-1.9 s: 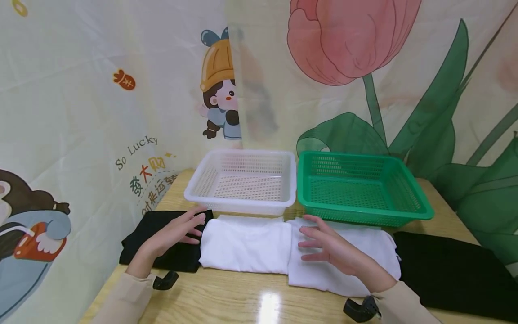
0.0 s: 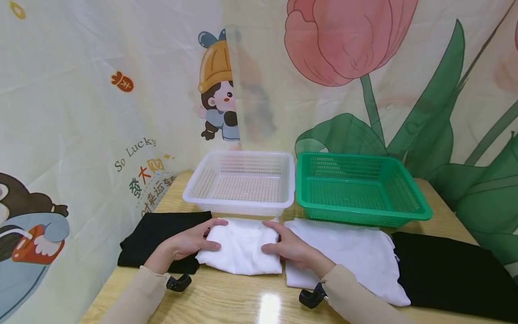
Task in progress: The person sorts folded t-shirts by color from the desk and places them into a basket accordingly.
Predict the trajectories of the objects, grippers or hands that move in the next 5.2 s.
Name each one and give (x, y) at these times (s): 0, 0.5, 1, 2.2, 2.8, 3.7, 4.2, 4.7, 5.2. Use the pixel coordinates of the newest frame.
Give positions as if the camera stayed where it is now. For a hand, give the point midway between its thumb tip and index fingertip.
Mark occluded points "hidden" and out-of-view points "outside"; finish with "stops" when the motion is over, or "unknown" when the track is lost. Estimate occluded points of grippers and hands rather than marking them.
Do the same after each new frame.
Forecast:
small folded white t-shirt: (241, 247) (238, 243) (229, 231) (242, 174) (238, 178) (240, 183) (238, 184) (239, 188) (238, 189)
left hand: (222, 235) (216, 232) (206, 219) (220, 164) (219, 169) (222, 176) stops
right hand: (260, 236) (260, 234) (254, 219) (261, 170) (257, 174) (258, 179) (258, 181) (257, 184) (253, 183)

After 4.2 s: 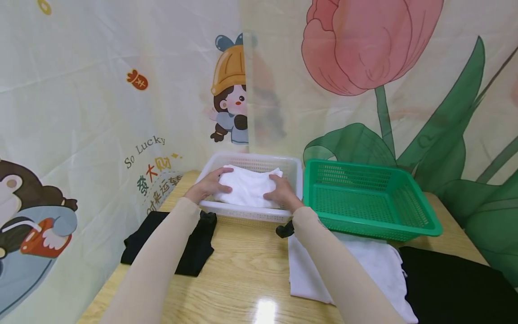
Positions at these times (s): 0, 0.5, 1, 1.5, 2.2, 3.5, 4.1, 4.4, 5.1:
large folded white t-shirt: (348, 271) (348, 271) (348, 271) (348, 271) (348, 271) (348, 271) (343, 270) (337, 273) (332, 271)
left hand: (230, 180) (230, 183) (231, 182) (230, 174) (248, 182) (291, 242) (293, 244) (295, 244) (299, 247)
right hand: (265, 186) (264, 188) (261, 187) (263, 176) (349, 194) (406, 254) (386, 257) (376, 261) (361, 261)

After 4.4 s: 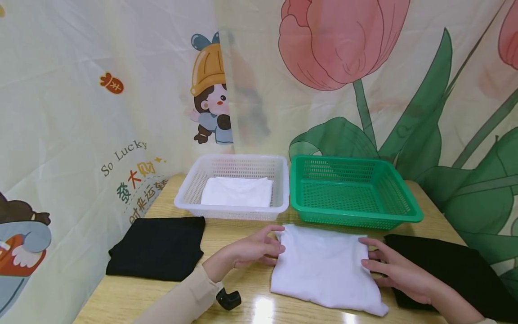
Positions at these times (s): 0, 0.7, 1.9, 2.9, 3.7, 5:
large folded white t-shirt: (325, 266) (320, 265) (314, 265) (286, 257) (244, 221) (235, 181)
left hand: (283, 241) (287, 244) (287, 252) (257, 240) (216, 205) (214, 171)
right hand: (362, 252) (347, 252) (335, 252) (311, 242) (274, 207) (255, 174)

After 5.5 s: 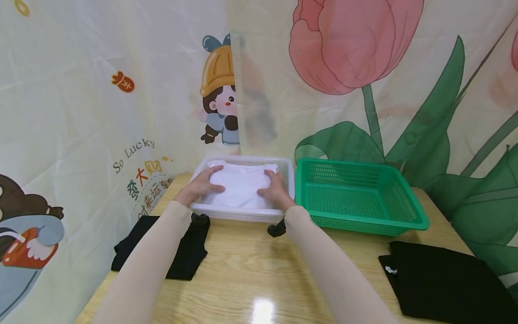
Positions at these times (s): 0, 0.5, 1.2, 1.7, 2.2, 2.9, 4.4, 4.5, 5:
left hand: (221, 177) (222, 180) (222, 185) (222, 188) (223, 189) (224, 187) (158, 208) (153, 216) (144, 231)
right hand: (260, 181) (259, 183) (259, 187) (258, 189) (256, 189) (255, 187) (241, 224) (237, 230) (224, 244)

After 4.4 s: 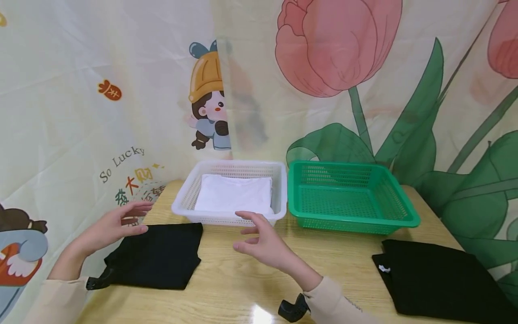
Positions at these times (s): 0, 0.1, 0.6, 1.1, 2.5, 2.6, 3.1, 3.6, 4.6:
folded black t-shirt: (155, 256) (155, 256) (155, 255) (158, 255) (194, 258) (197, 258) (221, 260) (248, 259) (325, 260)
left hand: (148, 215) (142, 224) (134, 240) (139, 243) (175, 248) (178, 248) (200, 248) (226, 248) (294, 241)
right hand: (232, 229) (228, 235) (216, 250) (217, 251) (220, 247) (221, 248) (237, 249) (263, 249) (345, 248)

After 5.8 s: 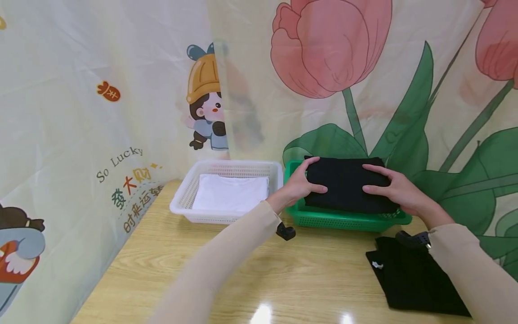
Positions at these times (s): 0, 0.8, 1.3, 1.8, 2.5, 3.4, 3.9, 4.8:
folded black t-shirt: (347, 184) (338, 191) (338, 193) (338, 193) (336, 197) stops
left hand: (323, 173) (317, 184) (316, 184) (316, 185) (316, 189) (315, 185) (324, 177) (359, 222)
right hand: (363, 176) (350, 186) (352, 187) (351, 188) (353, 193) (352, 193) (357, 180) (432, 208)

